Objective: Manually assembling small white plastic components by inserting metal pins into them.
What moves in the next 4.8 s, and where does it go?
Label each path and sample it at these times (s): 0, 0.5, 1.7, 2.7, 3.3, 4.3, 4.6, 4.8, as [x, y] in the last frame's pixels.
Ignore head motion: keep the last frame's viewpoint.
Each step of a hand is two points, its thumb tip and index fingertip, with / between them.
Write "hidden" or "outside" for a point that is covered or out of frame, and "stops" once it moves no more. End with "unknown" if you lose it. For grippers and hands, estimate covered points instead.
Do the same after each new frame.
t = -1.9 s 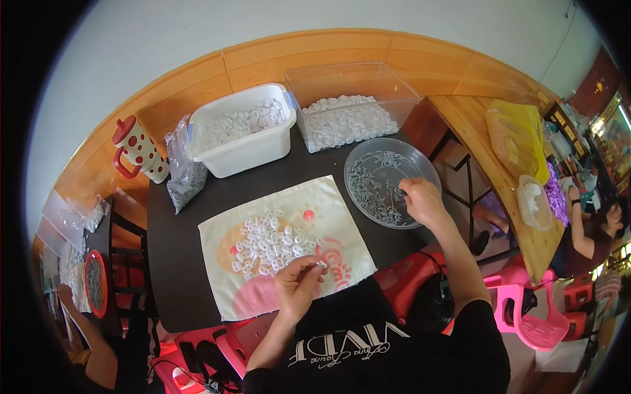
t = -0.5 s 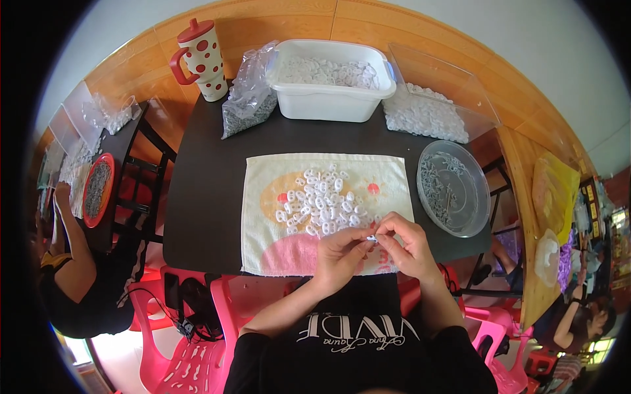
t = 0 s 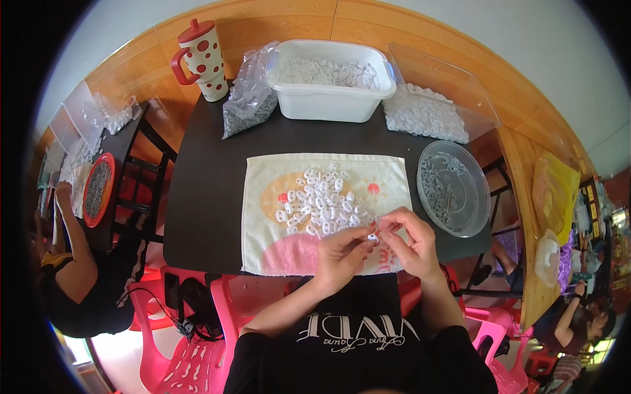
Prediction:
small white plastic insert: [372, 237] [343, 226] [358, 236] [357, 236] [359, 235] stops
left hand: [368, 242]/[373, 229] [341, 233]/[340, 218] [355, 244]/[358, 232] [354, 242]/[357, 230] [354, 241]/[358, 234] [359, 249]/[364, 226] stops
right hand: [385, 232]/[383, 222] [384, 235]/[380, 230] [365, 233]/[365, 234] [389, 224]/[380, 214] [394, 233]/[394, 222] [374, 230]/[371, 227] [374, 231]/[371, 228] [371, 234]/[369, 231]

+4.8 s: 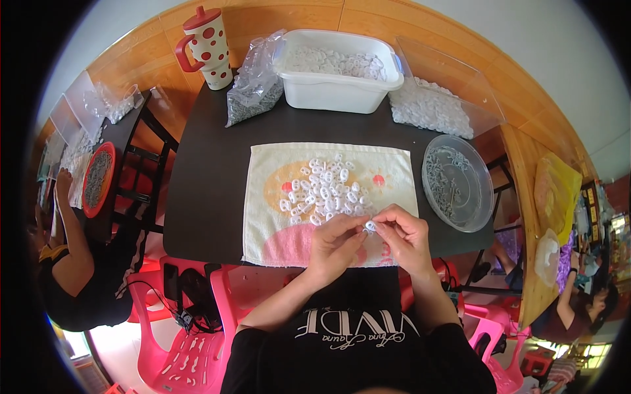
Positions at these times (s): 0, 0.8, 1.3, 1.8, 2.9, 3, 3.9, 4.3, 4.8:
white oval plastic shell: [371, 227] [371, 232] hidden hidden [387, 219] [434, 149] hidden hidden hidden
left hand: [362, 239]/[369, 219] [364, 241]/[372, 227] [356, 242]/[366, 232] [346, 250]/[360, 242] [355, 250]/[365, 235] [353, 250]/[363, 237] [358, 248]/[365, 240] stops
right hand: [375, 226]/[374, 223] [381, 234]/[378, 230] [373, 248]/[369, 241] [368, 263]/[366, 251] [399, 228]/[397, 225] [444, 157]/[446, 159] [401, 213]/[394, 197] [454, 187]/[448, 177] [455, 184]/[454, 182]

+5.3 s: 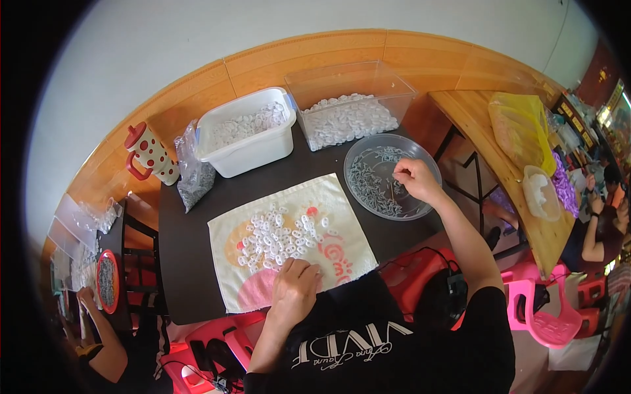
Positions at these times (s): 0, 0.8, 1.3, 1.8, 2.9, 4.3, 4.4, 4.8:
small metal pin: [395, 177] [392, 175] hidden hidden [339, 218] [315, 242] [319, 240] hidden
left hand: [316, 277]/[318, 268] [328, 259]/[328, 251] [323, 249]/[328, 243] [316, 235]/[319, 234] [340, 225]/[338, 218] [314, 248]/[319, 246] [314, 249]/[317, 246] [309, 269]/[316, 253]
right hand: [395, 175]/[398, 176] [398, 174]/[397, 173] [377, 181]/[383, 180] [381, 170]/[384, 171] [341, 213]/[345, 214] [323, 242]/[318, 240] [327, 237]/[325, 235] [340, 236]/[337, 234]

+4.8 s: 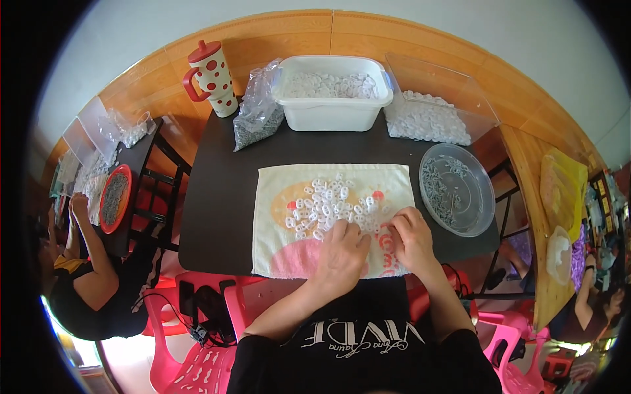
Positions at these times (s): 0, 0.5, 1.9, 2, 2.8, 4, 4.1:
small white plastic insert: hidden hidden [340, 224] [342, 222] [358, 226] hidden hidden
left hand: [355, 252]/[368, 238] [351, 204]/[356, 204] [337, 222]/[337, 214] [335, 222]/[335, 215] [352, 232]/[353, 217] [342, 236]/[341, 228] [345, 236]/[344, 227]
right hand: [393, 229]/[393, 226] [389, 234]/[391, 228] [354, 226]/[357, 224] [355, 226]/[358, 224] [373, 223]/[372, 224] [351, 230]/[353, 229] [355, 229]/[356, 228]

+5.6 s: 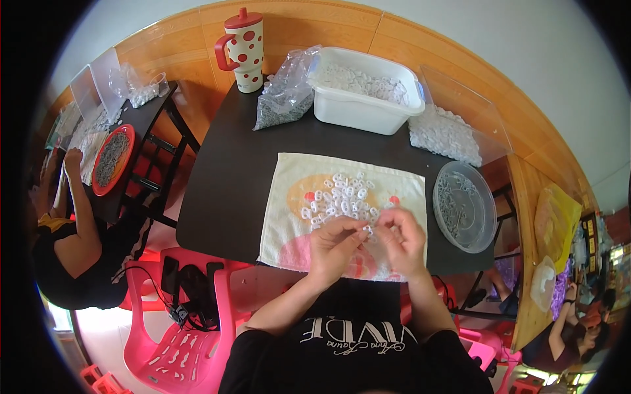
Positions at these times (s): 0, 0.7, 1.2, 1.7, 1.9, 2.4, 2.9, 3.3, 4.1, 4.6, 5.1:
small white plastic insert: [368, 230] [355, 229] [356, 230] [363, 237] [364, 237] [364, 239] [363, 240] hidden hidden hidden hidden
white oval plastic shell: hidden hidden hidden [378, 228] [374, 230] [373, 232] [368, 237] [371, 243] hidden hidden hidden
left hand: [362, 235]/[366, 223] [350, 235]/[353, 223] [353, 237]/[357, 224] [360, 244]/[366, 231] [361, 245]/[366, 232] [359, 246]/[366, 232] [362, 246]/[364, 230] [364, 250]/[369, 234] [359, 254]/[370, 244] [352, 263]/[364, 254] [354, 262]/[360, 257]
right hand: [384, 223]/[386, 217] [382, 236]/[380, 228] [375, 252]/[369, 244] [382, 228]/[375, 220] [380, 230]/[372, 222] [377, 232]/[371, 224] [373, 239]/[371, 234] [376, 246]/[375, 240] [376, 256]/[373, 249] [375, 268]/[372, 260] [372, 267]/[374, 263]

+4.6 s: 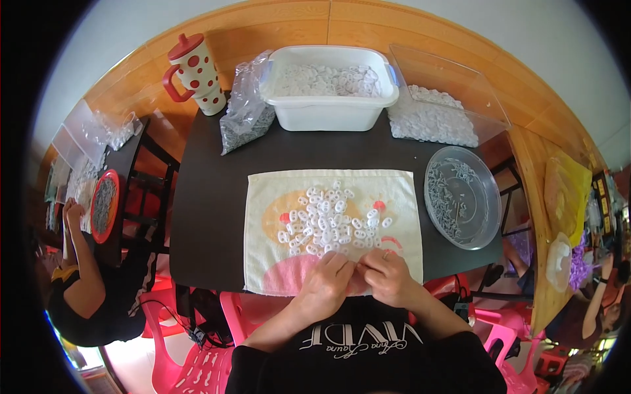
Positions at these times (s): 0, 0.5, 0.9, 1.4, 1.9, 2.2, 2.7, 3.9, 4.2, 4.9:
left hand: [342, 278]/[353, 267] [345, 276]/[349, 271] [344, 272]/[350, 266] [355, 270]/[362, 248] [352, 272]/[360, 255] [353, 277]/[355, 267] [354, 282]/[352, 277] [349, 277]/[352, 271] [356, 270]/[363, 253] [358, 275]/[360, 255]
right hand: [368, 279]/[362, 272] [366, 278]/[366, 275] [365, 275]/[365, 273] [367, 258]/[366, 257] [368, 260]/[364, 257] [366, 264]/[363, 263] [366, 268]/[365, 268] [370, 271]/[368, 271] [372, 260]/[370, 258] [366, 268]/[364, 265]

